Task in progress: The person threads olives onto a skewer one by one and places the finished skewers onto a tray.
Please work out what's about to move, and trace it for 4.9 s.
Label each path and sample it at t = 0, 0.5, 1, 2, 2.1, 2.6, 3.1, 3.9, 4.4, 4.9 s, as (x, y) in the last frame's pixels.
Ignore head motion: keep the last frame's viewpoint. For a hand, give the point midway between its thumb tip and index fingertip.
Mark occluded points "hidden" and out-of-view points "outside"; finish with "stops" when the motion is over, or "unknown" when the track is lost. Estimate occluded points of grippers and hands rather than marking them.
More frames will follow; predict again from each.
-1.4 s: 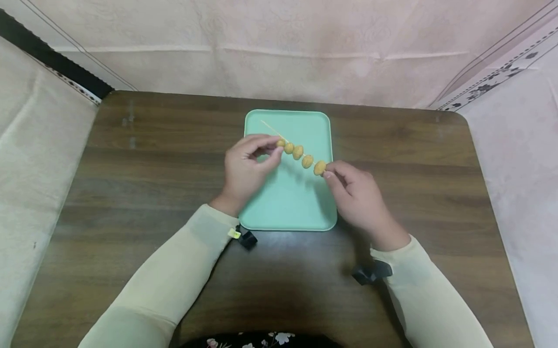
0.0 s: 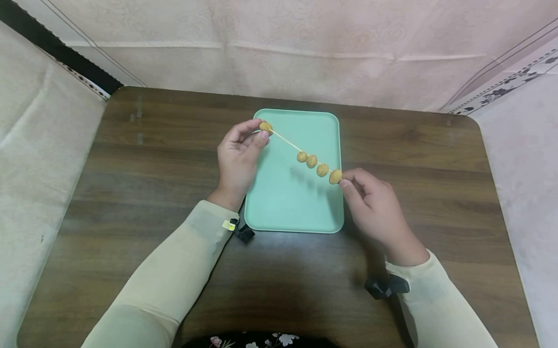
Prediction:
wooden skewer with olives: (310, 159) (310, 160) (310, 160) (304, 159) (305, 158) (304, 158) (304, 157) (304, 155) (306, 159) (317, 147)
small yellow-green olive: (266, 127) (264, 127) (264, 128) (276, 137) (277, 137) (283, 141) (285, 142) (288, 144) (292, 147) (305, 135)
left hand: (262, 127) (261, 128) (262, 131) (274, 145) (276, 146) (281, 147) (283, 147) (286, 147) stops

